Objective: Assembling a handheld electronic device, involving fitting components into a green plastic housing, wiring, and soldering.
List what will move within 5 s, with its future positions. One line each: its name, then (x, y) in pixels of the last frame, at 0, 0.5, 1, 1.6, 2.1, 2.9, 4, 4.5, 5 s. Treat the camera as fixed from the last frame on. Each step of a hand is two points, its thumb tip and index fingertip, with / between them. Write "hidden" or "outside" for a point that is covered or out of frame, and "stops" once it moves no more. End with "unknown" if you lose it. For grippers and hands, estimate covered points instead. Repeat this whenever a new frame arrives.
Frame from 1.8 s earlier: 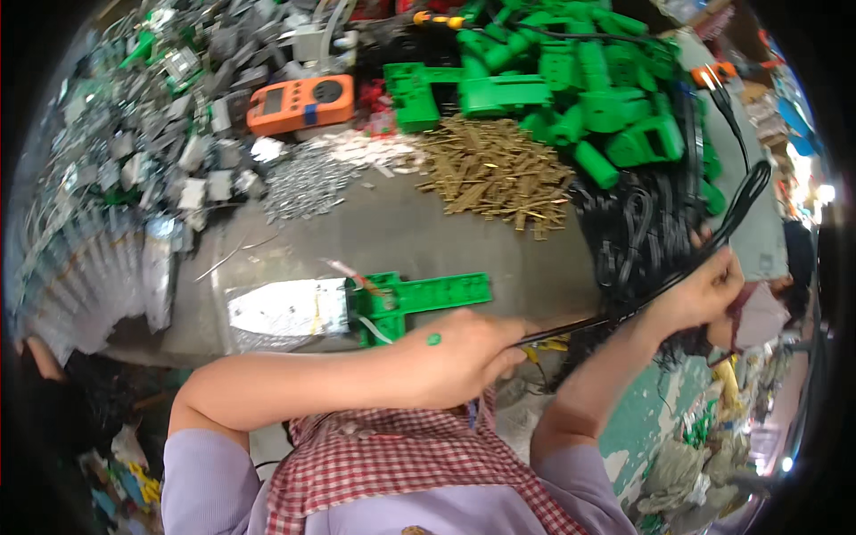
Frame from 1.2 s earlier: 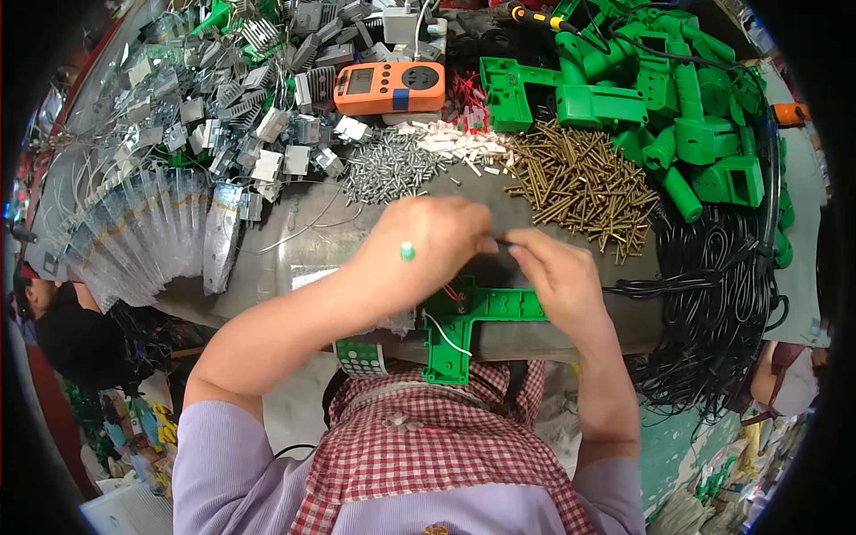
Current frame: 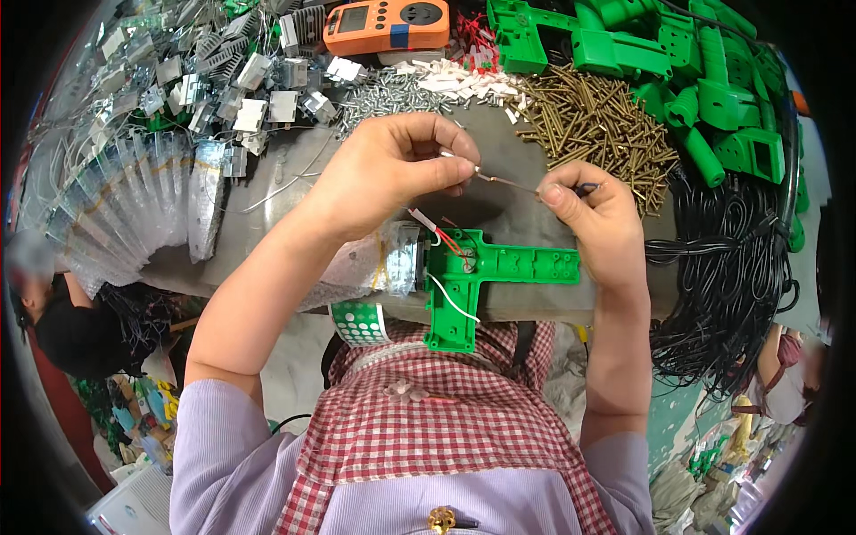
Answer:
black power cord: (666, 250) (666, 251) (660, 253) (660, 250) (661, 250) (665, 258) (614, 261) stops
small white insulating sleeve: (457, 160) (473, 175) (466, 162) (483, 170) (521, 182) hidden hidden hidden hidden
left hand: (469, 168)/(467, 163) (477, 178)/(474, 172) (474, 175)/(464, 164) (466, 177)/(464, 164) (472, 187)/(476, 175) (343, 299)/(356, 285) (431, 235)/(436, 237) (436, 248)/(453, 177) (440, 239)/(444, 225)
right hand: (538, 190)/(536, 193) (541, 185)/(540, 187) (523, 199)/(538, 203) (513, 206)/(519, 190) (521, 192)/(512, 169) (543, 188)/(537, 180) (441, 253)/(459, 242) (482, 236)/(476, 221) (479, 232)/(482, 220)

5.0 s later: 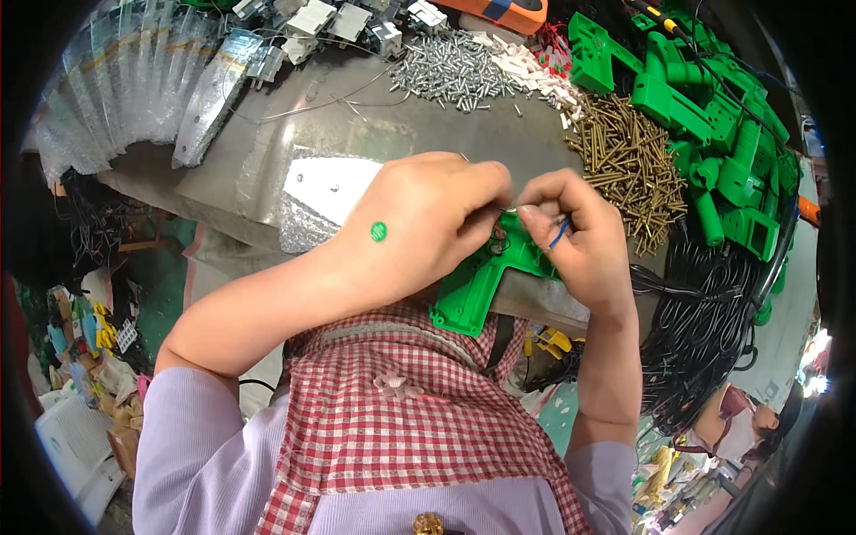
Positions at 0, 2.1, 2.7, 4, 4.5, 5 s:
left hand: (481, 209)/(493, 196) (486, 207)/(486, 195) (487, 197)/(484, 182) (508, 154)/(512, 136) (515, 183)/(539, 145) (501, 188)/(548, 186)
right hand: (519, 215)/(526, 204) (505, 209)/(516, 193) (500, 198)/(514, 183) (519, 209)/(511, 211) (523, 204)/(511, 198) (515, 210)/(501, 210)

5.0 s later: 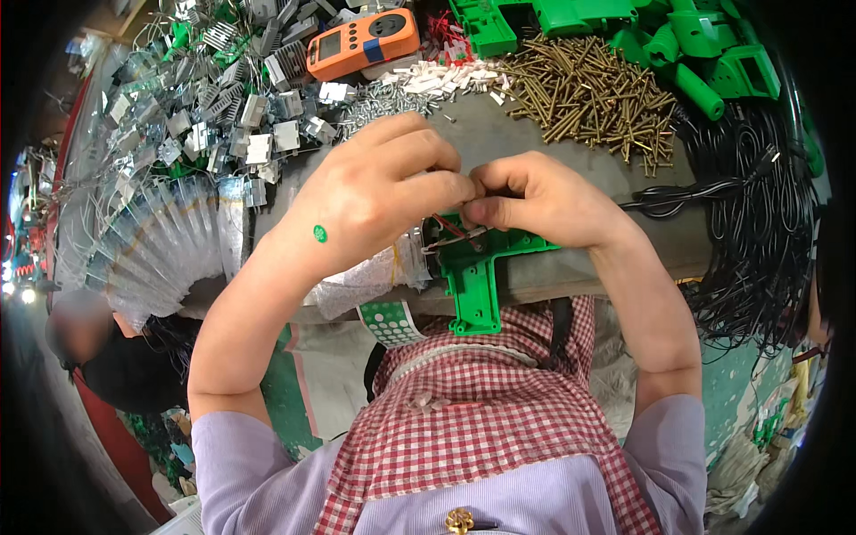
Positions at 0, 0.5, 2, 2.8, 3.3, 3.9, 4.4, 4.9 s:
black power cord: (658, 201) (662, 200) (661, 191) (656, 180) (655, 176) (644, 185) (648, 188) (653, 185)
small white insulating sleeve: hidden hidden hidden hidden hidden (446, 161) (439, 158) (474, 185)
left hand: (437, 205)/(467, 182) (445, 177)/(444, 179) (459, 180)/(444, 165) (452, 133)/(446, 129) (410, 107)/(411, 93) (433, 163)/(435, 157) (445, 170)/(437, 148) (453, 190)/(457, 171)
right hand: (465, 215)/(464, 218) (481, 199)/(490, 192) (487, 201)/(498, 195) (487, 198)/(501, 194) (475, 202)/(489, 193) (476, 195)/(492, 191) (472, 197)/(487, 196) (473, 201)/(489, 196)

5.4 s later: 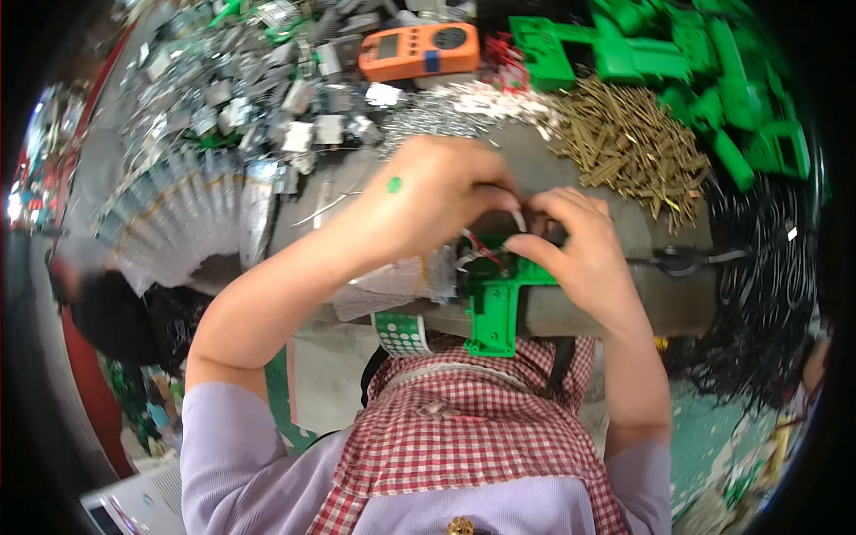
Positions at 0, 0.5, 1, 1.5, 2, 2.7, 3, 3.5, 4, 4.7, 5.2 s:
bubble-wrapped metal blade: (395, 284) (395, 284) (395, 284) (395, 284) (395, 284) (421, 270) (439, 272) (437, 258) (413, 241) (381, 234) (381, 234)
small white insulating sleeve: (519, 221) (517, 224) (490, 226) stops
metal and white switch with wire: hidden hidden (327, 115) (411, 157) (488, 151) (488, 151) (488, 151) (488, 151) (488, 151) (550, 370) (573, 364)
gray ribbed plastic trigger: hidden hidden hidden (270, 73) (285, 71) (489, 334) (495, 336) (466, 321) (436, 304) stops
left hand: (505, 206)/(509, 190) (373, 125)/(392, 104) (339, 140)/(313, 100) (280, 71)/(263, 55) (234, 82)/(274, 66) (434, 299)/(422, 218) (436, 302)/(430, 226) (434, 286)/(428, 220) (408, 281)/(407, 205) (386, 302)/(404, 278) (390, 292)/(422, 249)
right hand: (515, 234)/(533, 228) (528, 226)/(529, 203) (483, 152)/(475, 144) (379, 97)/(369, 67) (465, 93)/(456, 59) (490, 355)/(496, 312) (491, 356)/(497, 312) (486, 347)/(472, 304) (518, 114)/(526, 110) (545, 351)/(536, 334) (572, 321)/(547, 294)

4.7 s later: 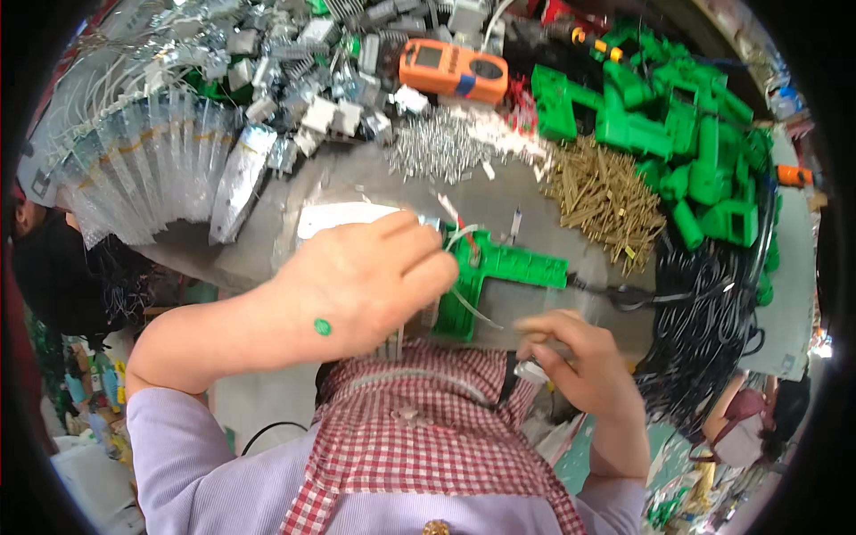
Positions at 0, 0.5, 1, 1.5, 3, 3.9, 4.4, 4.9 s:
metal and white switch with wire: (532, 370) (546, 368) (557, 366) hidden (510, 321) (474, 311) (471, 303) (463, 293)
thin solder wire: (346, 188) (346, 188) (346, 188) (346, 188) (346, 188) (346, 188) (346, 188) (404, 195)
left hand: (407, 294)/(434, 273) (394, 287)/(439, 251) (402, 267)/(427, 191) (405, 270)/(420, 194) (431, 302)/(431, 261) (433, 333)/(484, 262) (431, 314)/(449, 271) (371, 189)/(395, 172)
right hand: (529, 354)/(523, 339) (544, 333)/(527, 307) (552, 316)/(536, 300) (503, 273)/(488, 260) (520, 351)/(539, 298) (474, 330)/(483, 291) (478, 319)/(478, 278) (481, 267)/(490, 227)

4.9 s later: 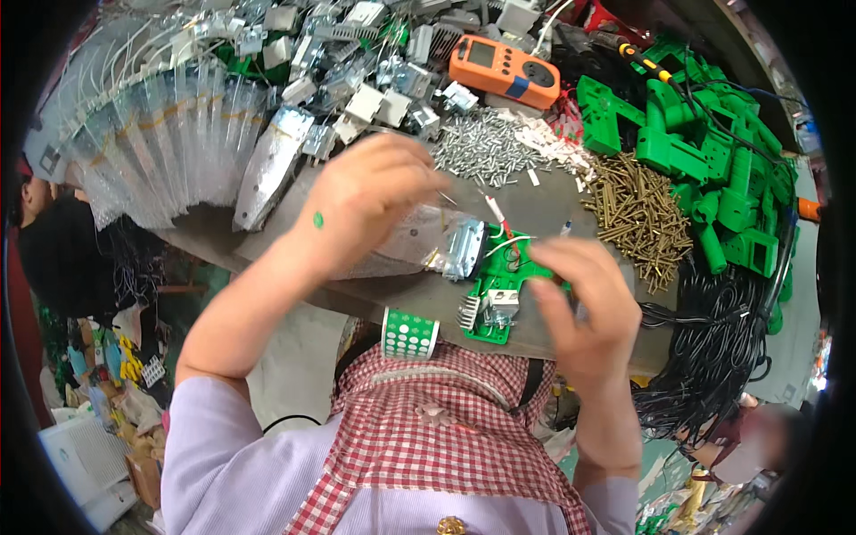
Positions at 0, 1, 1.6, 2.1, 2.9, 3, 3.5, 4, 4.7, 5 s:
thin solder wire: (445, 198) (489, 179) (553, 207) (547, 199) (518, 230) (519, 227) (520, 224) (521, 226) (477, 187) (483, 191)
black and yellow soldering iron: (649, 66) (643, 67) (673, 176) (655, 169) (623, 162) (619, 156) (619, 156) (619, 154) (578, 117) (582, 120)
left hand: (413, 190)/(442, 175) (477, 178)/(479, 168) (536, 194)/(543, 186) (529, 190)/(537, 181) (497, 207)/(507, 203) (499, 211)/(508, 205) (500, 211)/(508, 202) (498, 215)/(506, 205) (457, 183)/(453, 173) (462, 190)/(458, 177)
right hand: (525, 284)/(541, 246) (634, 56)/(623, 59) (717, 156)/(698, 150) (695, 146)/(679, 154) (670, 126)/(650, 135) (662, 119)/(644, 129) (653, 117)/(636, 131) (655, 113)/(638, 131) (608, 73)/(598, 102) (608, 76)/(600, 105)

